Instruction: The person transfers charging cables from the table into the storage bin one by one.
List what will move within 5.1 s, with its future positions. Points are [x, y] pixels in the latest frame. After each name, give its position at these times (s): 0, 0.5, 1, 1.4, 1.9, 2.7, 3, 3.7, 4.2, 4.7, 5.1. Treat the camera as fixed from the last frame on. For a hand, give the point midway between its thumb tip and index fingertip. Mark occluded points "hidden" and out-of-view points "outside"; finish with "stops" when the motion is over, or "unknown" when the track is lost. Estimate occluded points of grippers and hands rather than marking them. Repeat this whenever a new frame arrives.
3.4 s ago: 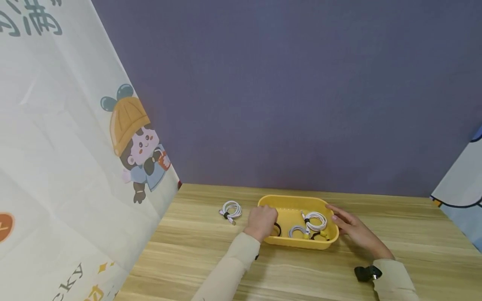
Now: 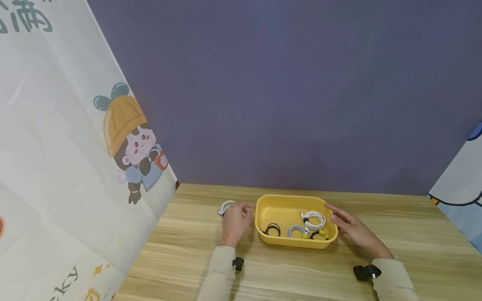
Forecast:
left hand: [253, 210] [238, 215] [233, 217] [232, 218] [228, 222] [228, 223] [228, 223] [228, 223] [228, 221] stops
right hand: [333, 211] [332, 217] [331, 217] [331, 217] [330, 225] stops

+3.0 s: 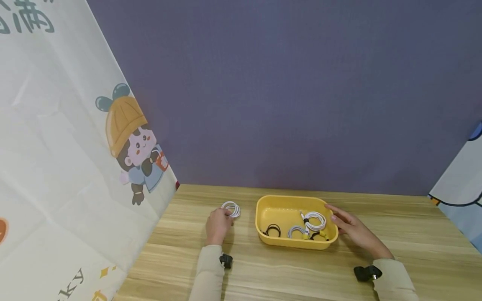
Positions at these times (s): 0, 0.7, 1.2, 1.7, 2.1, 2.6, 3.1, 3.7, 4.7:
coiled white charging cable with black strap: [231, 210] [231, 209] [231, 208] [231, 206] [231, 205] [231, 204] [231, 204] [233, 204] [236, 201]
left hand: [234, 218] [235, 218] [234, 216] [235, 214] [235, 213] [235, 211] [235, 210] [237, 210] [241, 207]

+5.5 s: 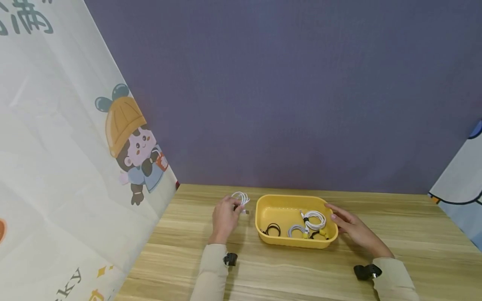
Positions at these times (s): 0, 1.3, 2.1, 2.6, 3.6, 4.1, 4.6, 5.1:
coiled white charging cable with black strap: [240, 200] [249, 199] [259, 196] [264, 196] [269, 203] [270, 203] [275, 204] [281, 202]
left hand: [245, 206] [255, 206] [264, 203] [269, 204] [274, 211] [276, 211] [281, 212] [287, 210]

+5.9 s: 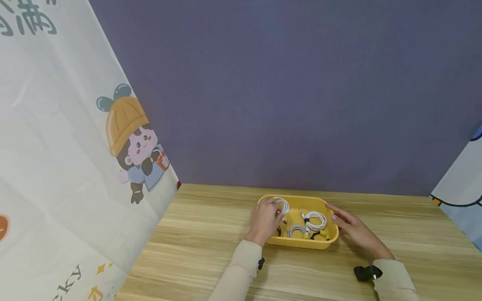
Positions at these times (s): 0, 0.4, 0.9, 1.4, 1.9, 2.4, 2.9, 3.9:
coiled white charging cable with black strap: [280, 207] [279, 209] [281, 211] [282, 215] [281, 217] stops
left hand: [286, 214] [285, 218] [286, 220] [285, 224] [285, 227] [283, 219] [272, 207] unknown

